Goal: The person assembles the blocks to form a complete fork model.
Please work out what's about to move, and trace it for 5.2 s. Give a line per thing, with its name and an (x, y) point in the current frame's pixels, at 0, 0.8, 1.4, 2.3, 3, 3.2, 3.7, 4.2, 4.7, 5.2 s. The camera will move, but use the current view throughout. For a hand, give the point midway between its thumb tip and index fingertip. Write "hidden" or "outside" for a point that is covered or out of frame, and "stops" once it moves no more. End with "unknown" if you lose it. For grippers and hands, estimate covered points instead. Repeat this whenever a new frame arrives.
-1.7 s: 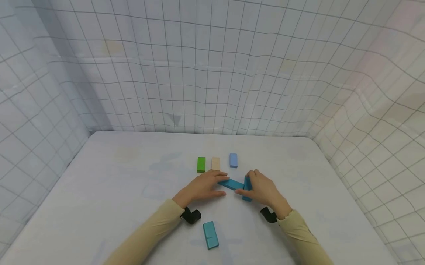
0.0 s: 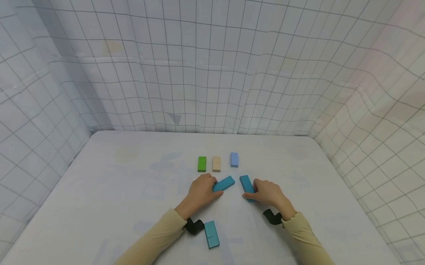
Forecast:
long teal block: (223, 185) (214, 190) (215, 192) stops
long teal block: (248, 188) (248, 188) (247, 187) hidden (245, 187) (244, 187) (235, 178) (227, 173) (219, 173) (218, 175)
left hand: (212, 189) (204, 196) (209, 192) (208, 198) stops

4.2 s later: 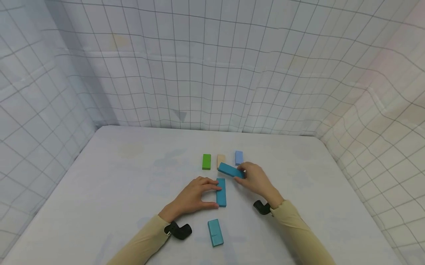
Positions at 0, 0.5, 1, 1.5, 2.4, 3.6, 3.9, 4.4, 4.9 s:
long teal block: (232, 172) (224, 172) stops

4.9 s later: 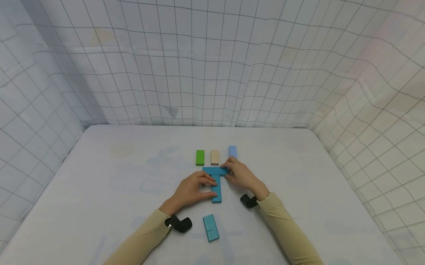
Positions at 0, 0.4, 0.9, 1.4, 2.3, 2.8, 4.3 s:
light teal block with a mark: (211, 227) (211, 227) (211, 227) (211, 227) (211, 227) (213, 230) (219, 217)
right hand: (216, 172) (216, 172) (216, 172) (217, 172) (209, 213) (206, 232) (214, 223)

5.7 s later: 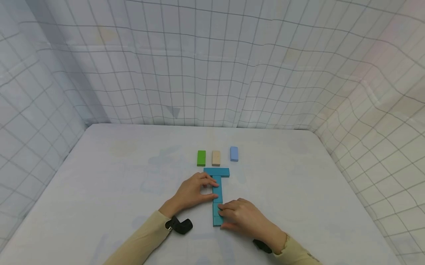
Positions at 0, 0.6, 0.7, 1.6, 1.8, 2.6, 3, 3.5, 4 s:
left hand: (211, 192) (211, 193) (212, 194) (212, 201) stops
right hand: (213, 221) (213, 221) (213, 221) (213, 221) (213, 221) (215, 214) (219, 186) (226, 152) (226, 151)

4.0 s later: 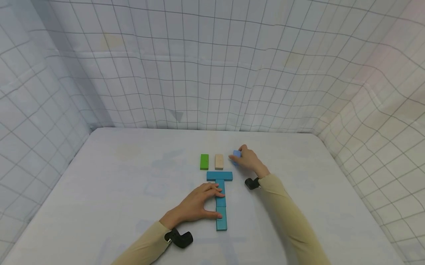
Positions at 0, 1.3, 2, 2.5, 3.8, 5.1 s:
small light blue block: (237, 157) (235, 161) (231, 163) stops
right hand: (228, 154) (229, 162) (226, 165) (225, 165) (226, 166) (211, 157)

